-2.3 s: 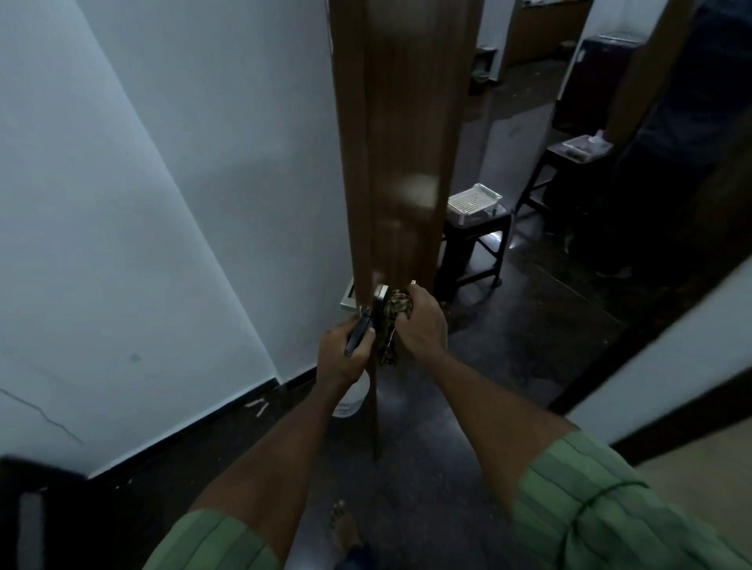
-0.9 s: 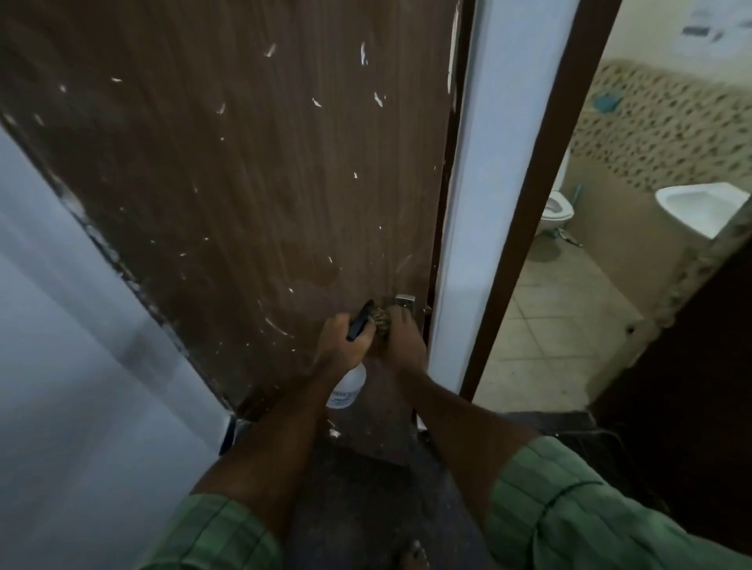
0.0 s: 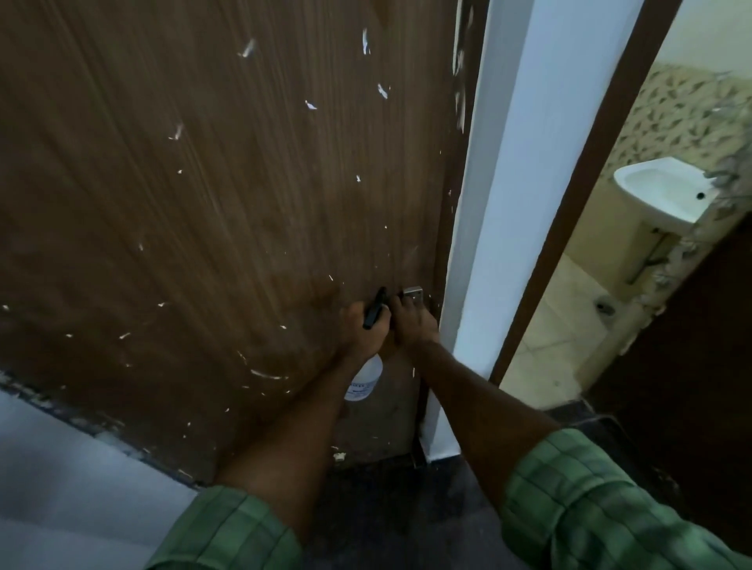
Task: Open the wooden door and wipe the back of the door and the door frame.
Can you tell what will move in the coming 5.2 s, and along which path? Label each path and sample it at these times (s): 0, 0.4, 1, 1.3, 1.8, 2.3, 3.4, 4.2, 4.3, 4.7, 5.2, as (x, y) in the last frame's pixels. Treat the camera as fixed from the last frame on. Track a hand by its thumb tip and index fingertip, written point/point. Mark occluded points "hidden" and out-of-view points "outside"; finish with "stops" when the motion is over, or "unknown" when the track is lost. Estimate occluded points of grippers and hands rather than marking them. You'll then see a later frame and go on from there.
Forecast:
brown wooden door: (253, 200) outside stops
white spray bottle with black nozzle: (367, 361) (361, 359) (338, 301) (327, 247) (306, 31) outside outside outside outside outside outside
dark patterned cloth: (392, 308) (392, 310) (376, 244) (382, 125) outside outside hidden hidden hidden hidden hidden
left hand: (386, 302)/(381, 322) (381, 305)/(382, 309) (353, 227)/(359, 245) (352, 141)/(358, 171) outside unknown
right hand: (385, 323)/(389, 300) (387, 318)/(390, 309) (371, 256)/(383, 231) (391, 148)/(394, 107) outside unknown

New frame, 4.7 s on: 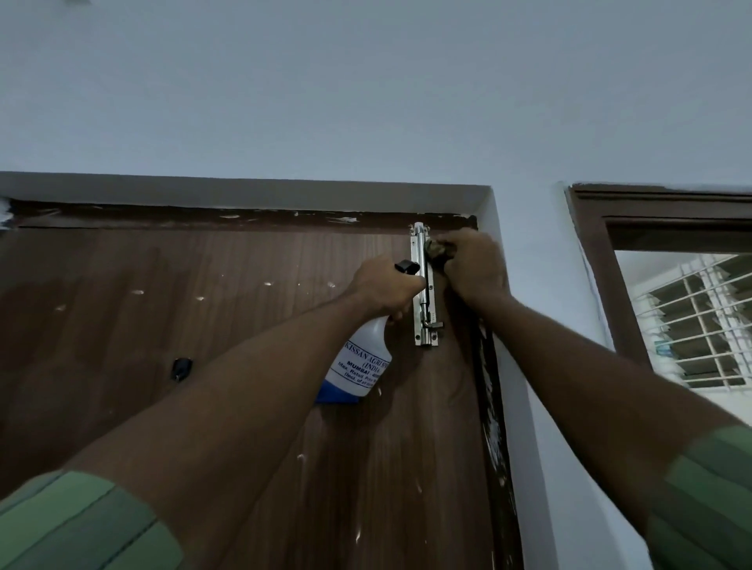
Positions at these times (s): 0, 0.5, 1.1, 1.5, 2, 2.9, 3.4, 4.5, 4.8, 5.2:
white spray bottle with black nozzle: (364, 350) (350, 363) (302, 358) (280, 354) (270, 359) (239, 342) (219, 332) (224, 335) (250, 341) (282, 343)
dark patterned cloth: (438, 253) (446, 283) (382, 282) (365, 289) (352, 294) (358, 243) (313, 246) (276, 316) (310, 299) (351, 280)
left hand: (414, 280)/(408, 295) (403, 289)/(397, 300) (361, 278)/(350, 290) (340, 277)/(331, 292) (334, 279)/(321, 295) (297, 271)/(286, 282) (276, 263)/(268, 275) (275, 261)/(267, 281) (305, 266)/(295, 282) (329, 271)/(322, 287)
right hand: (458, 260)/(437, 241) (451, 286)/(443, 275) (375, 299)/(371, 261) (356, 320)/(356, 274) (341, 319)/(338, 278) (370, 265)/(374, 230) (325, 266)/(317, 226) (300, 319)/(272, 299) (310, 308)/(298, 280) (353, 299)/(353, 263)

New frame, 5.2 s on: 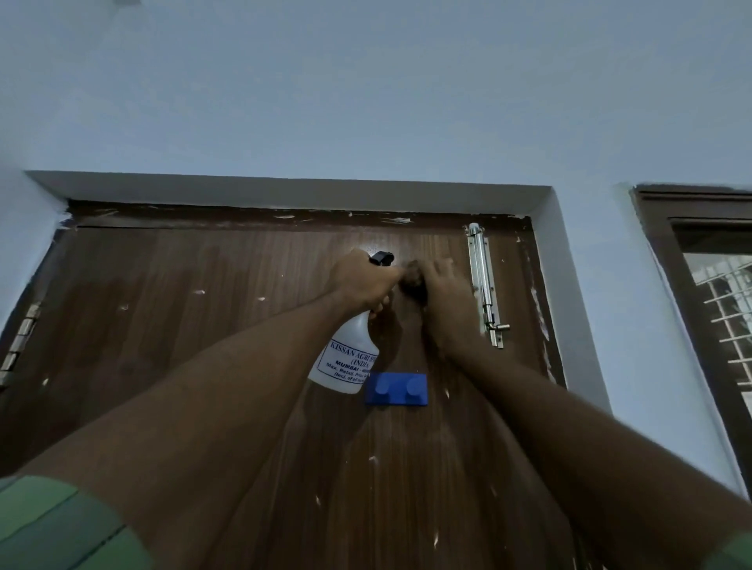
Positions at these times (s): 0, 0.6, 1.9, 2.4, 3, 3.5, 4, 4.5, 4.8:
white spray bottle with black nozzle: (350, 344) (280, 352) (198, 333) (173, 349) (148, 351) (88, 350) (63, 349) (12, 345) outside
dark patterned cloth: (414, 281) (349, 296) (257, 294) (275, 285) (248, 230) (209, 231) (151, 292) (130, 258) (94, 302)
left hand: (397, 272)/(390, 288) (328, 276)/(323, 293) (242, 260)/(239, 273) (221, 272)/(217, 284) (204, 274)/(199, 288) (146, 273)/(142, 289) (117, 265)/(116, 280) (74, 261)/(71, 277) (45, 263)/(45, 281)
right hand: (416, 300)/(416, 264) (361, 302)/(356, 262) (259, 301)/(250, 279) (293, 292)/(270, 265) (257, 243)/(261, 219) (219, 246)/(222, 214) (157, 304)/(138, 275) (148, 264)/(130, 234) (98, 305)/(77, 280)

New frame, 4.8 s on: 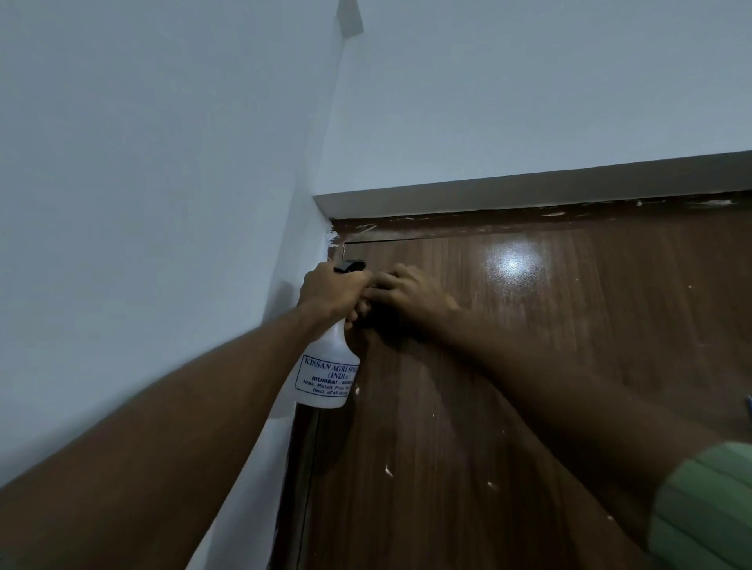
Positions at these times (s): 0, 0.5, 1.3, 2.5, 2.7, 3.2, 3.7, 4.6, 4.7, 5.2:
white spray bottle with black nozzle: (328, 357) (313, 360) (302, 402) (319, 406) (324, 416) (350, 408) (389, 410) (468, 440) (472, 437) (496, 439)
dark patterned cloth: (380, 313) (357, 266) (359, 308) (381, 312) (363, 387) (402, 354) (433, 372) (520, 406) (546, 342) (610, 324)
left hand: (365, 277)/(364, 294) (345, 279)/(346, 297) (344, 314)/(342, 334) (353, 313)/(352, 334) (356, 325)/(357, 345) (386, 320)/(388, 339) (425, 323)/(427, 344) (510, 343)/(513, 367) (517, 340)/(520, 366) (548, 344)/(545, 368)
right hand: (383, 316)/(366, 293) (361, 260)/(346, 244) (359, 304)/(343, 285) (397, 317)/(388, 290) (374, 400)/(356, 377) (409, 368)/(394, 336) (454, 377)/(425, 358) (542, 395)/(499, 383) (568, 346)/(537, 316) (625, 344)/(623, 301)

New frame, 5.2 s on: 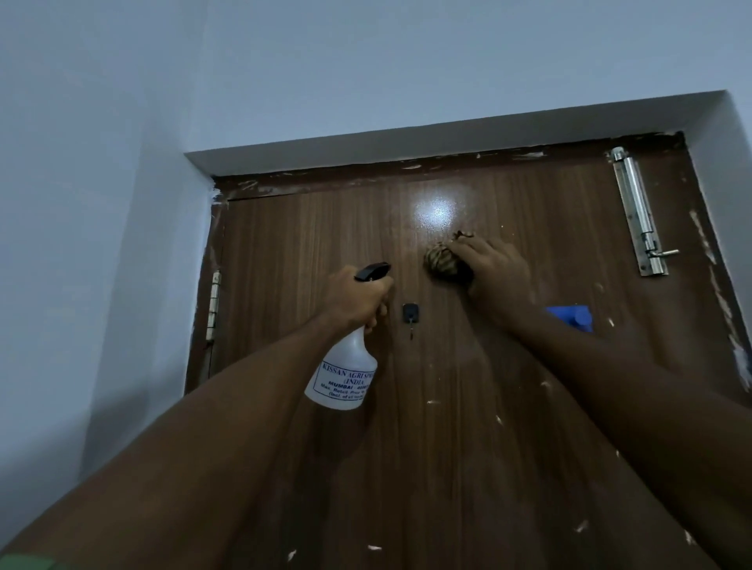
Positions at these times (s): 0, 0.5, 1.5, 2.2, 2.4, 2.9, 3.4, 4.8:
white spray bottle with black nozzle: (347, 358) (382, 353) (467, 364) (524, 367) (546, 374) (602, 381) (621, 397) (519, 420)
dark patterned cloth: (445, 262) (452, 295) (544, 286) (579, 277) (597, 299) (692, 291) (663, 349) (547, 313)
left hand: (388, 282)/(386, 301) (425, 276)/(423, 299) (521, 284)/(511, 307) (567, 282)/(561, 302) (598, 286)/(586, 307) (656, 299)/(644, 320) (676, 310)/(664, 324) (545, 328)/(541, 355)
right hand: (456, 277)/(453, 243) (465, 303)/(458, 275) (565, 287)/(540, 261) (605, 303)/(599, 262) (611, 312)/(608, 275) (724, 310)/(697, 273) (674, 367)/(651, 331) (556, 306)/(537, 300)

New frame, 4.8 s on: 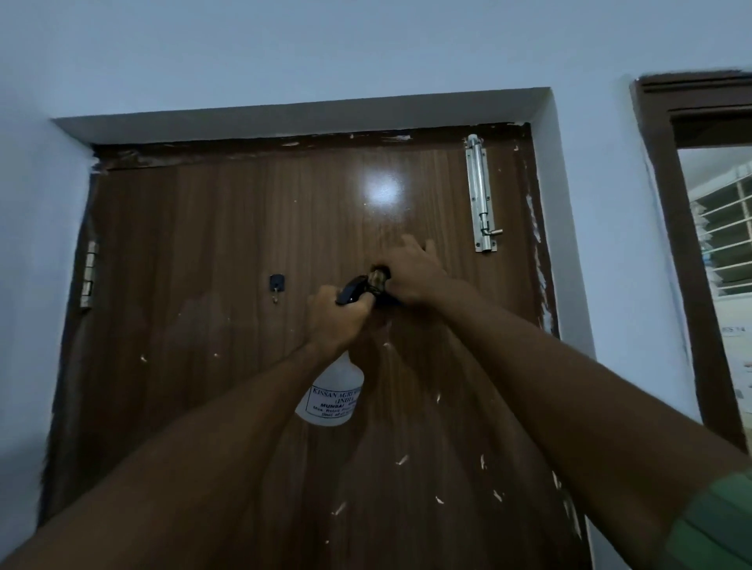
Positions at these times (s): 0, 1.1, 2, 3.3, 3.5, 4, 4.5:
white spray bottle with black nozzle: (335, 374) (320, 371) (293, 353) (346, 375) (353, 385) (388, 398) (416, 392)
dark patterned cloth: (382, 283) (387, 266) (337, 309) (395, 330) (439, 319) (472, 307) (493, 323)
left hand: (367, 296)/(361, 318) (347, 291)/(345, 313) (323, 276)/(324, 292) (375, 296)/(376, 314) (382, 308)/(382, 326) (421, 321)/(419, 336) (446, 317)/(442, 329)
right hand: (387, 277)/(377, 273) (390, 279)/(392, 271) (338, 320)/(341, 289) (409, 347)/(405, 316) (449, 342)/(454, 304) (486, 333)/(482, 292) (515, 338)/(505, 306)

